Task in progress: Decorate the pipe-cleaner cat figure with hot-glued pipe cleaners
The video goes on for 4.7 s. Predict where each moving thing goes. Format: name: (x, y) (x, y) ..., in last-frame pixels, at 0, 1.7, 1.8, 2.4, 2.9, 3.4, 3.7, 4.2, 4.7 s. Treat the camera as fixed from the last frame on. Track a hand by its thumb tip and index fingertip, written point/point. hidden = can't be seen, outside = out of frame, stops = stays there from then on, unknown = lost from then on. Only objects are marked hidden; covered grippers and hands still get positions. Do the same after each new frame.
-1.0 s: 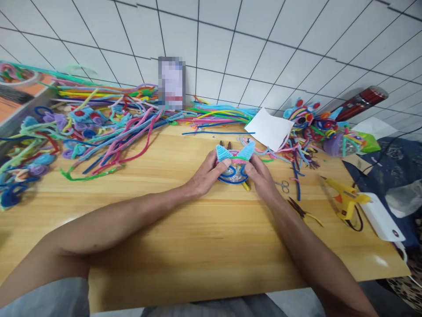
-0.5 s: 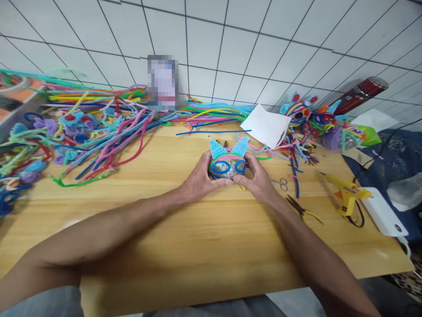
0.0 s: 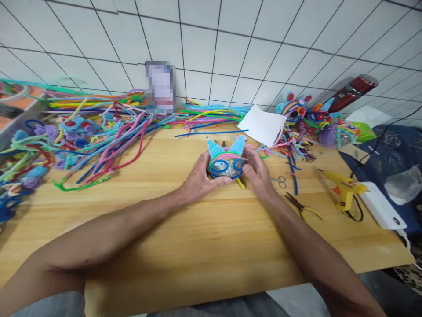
left hand: (231, 177)/(220, 152) outside/(299, 293) outside/(280, 272) (243, 219)/(253, 222) (245, 216)/(252, 222) (244, 222)/(253, 220) (245, 217)/(252, 224) stops
right hand: (243, 165)/(240, 148) (264, 264)/(255, 245) unknown

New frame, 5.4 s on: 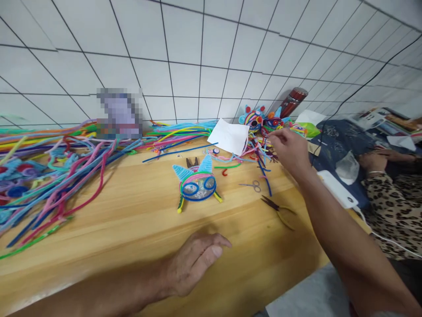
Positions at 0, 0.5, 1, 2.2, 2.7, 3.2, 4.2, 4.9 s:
cream pipe cleaner: hidden hidden hidden hidden hidden hidden (230, 218) (223, 211)
left hand: (216, 250)/(228, 248) (218, 249)/(232, 262) (219, 252)/(230, 267) (218, 251)/(229, 266) (218, 251)/(229, 267) (220, 253)/(226, 270) (231, 246)/(224, 252) (229, 240)/(217, 256)
right hand: (270, 141)/(265, 142) (261, 144)/(262, 147) (279, 136)/(278, 140) (265, 136)/(265, 137) (257, 141)/(263, 138) unknown

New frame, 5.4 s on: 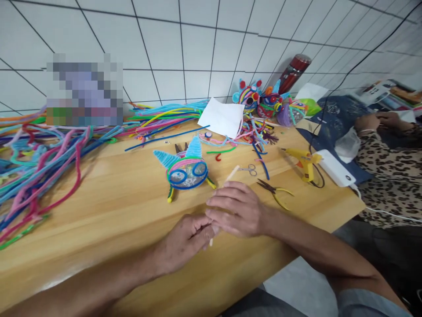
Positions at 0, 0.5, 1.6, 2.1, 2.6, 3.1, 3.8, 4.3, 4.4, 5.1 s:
cream pipe cleaner: (224, 185) (216, 209) (259, 124) (246, 139) stops
bunch of long pink, blue and red pipe cleaners: (43, 176) (43, 176) (43, 176) (43, 176) (43, 176) (43, 176) (29, 187) (35, 190) (36, 191) (29, 187)
left hand: (221, 226)/(210, 243) (219, 224)/(210, 237) (225, 231)/(219, 238) (240, 260)/(241, 240) (248, 269)/(230, 226) (235, 246)/(209, 214) (97, 136)/(90, 136) (99, 142)/(93, 137) (99, 142)/(92, 138) (66, 135)/(77, 138)
right hand: (222, 215)/(222, 205) (221, 204)/(218, 206) (260, 115)/(266, 112) (187, 290)/(184, 276) unknown

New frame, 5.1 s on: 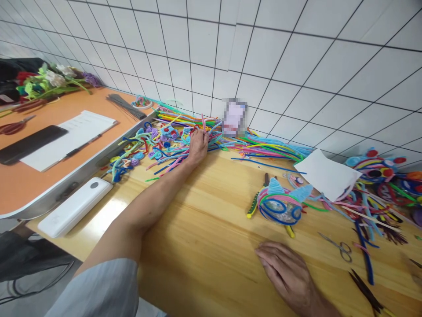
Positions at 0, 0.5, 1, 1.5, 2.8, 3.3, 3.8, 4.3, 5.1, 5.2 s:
left hand: (206, 134)/(208, 137) (210, 143)/(214, 139) (217, 142)/(217, 147) (215, 148)/(217, 143) (209, 137)/(211, 137) (212, 146)/(214, 141) (214, 151)/(216, 149) (220, 151)/(216, 149) (211, 138)/(212, 138) (212, 139)/(212, 140)

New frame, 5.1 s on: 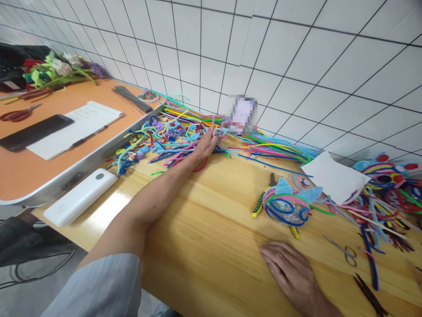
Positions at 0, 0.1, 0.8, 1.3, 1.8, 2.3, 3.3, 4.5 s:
pale pink pipe cleaner: (226, 131) (226, 131) (224, 132) (225, 136) (225, 138) (232, 139) (228, 182) (220, 220)
left hand: (217, 135)/(218, 135) (218, 136)/(218, 136) (221, 135)/(220, 139) (224, 138)/(224, 137) (223, 139)/(225, 137) (218, 139)/(222, 139) (221, 139)/(221, 138) (222, 142)/(221, 141)
right hand: (271, 254)/(258, 251) (271, 254)/(258, 252) (269, 164)/(264, 159) (231, 134)/(230, 131) (227, 136)/(226, 137) (248, 140)/(251, 144) (251, 212)/(247, 220) (244, 260)/(236, 257)

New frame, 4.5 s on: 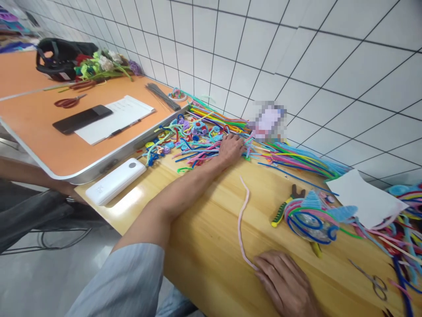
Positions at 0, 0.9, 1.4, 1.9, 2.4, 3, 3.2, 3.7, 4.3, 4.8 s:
bunch of long pink, blue and red pipe cleaners: (206, 154) (205, 152) (205, 152) (200, 148) (201, 151) stops
left hand: (244, 146)/(242, 146) (239, 140)/(239, 142) (242, 142)/(245, 135) (223, 129)/(230, 128) (240, 143)/(237, 149) (238, 147)/(240, 141) (238, 146)/(240, 142) (240, 146)/(241, 142) (238, 142)/(241, 140) (240, 141)/(240, 143)
right hand: (266, 268)/(255, 263) (270, 267)/(257, 267) (272, 268)/(259, 269) (270, 269)/(259, 269) (270, 269)/(259, 270) (267, 266)/(257, 267) (265, 264)/(256, 266) (261, 164)/(260, 169) (243, 141)/(242, 143) (243, 141)/(244, 140)

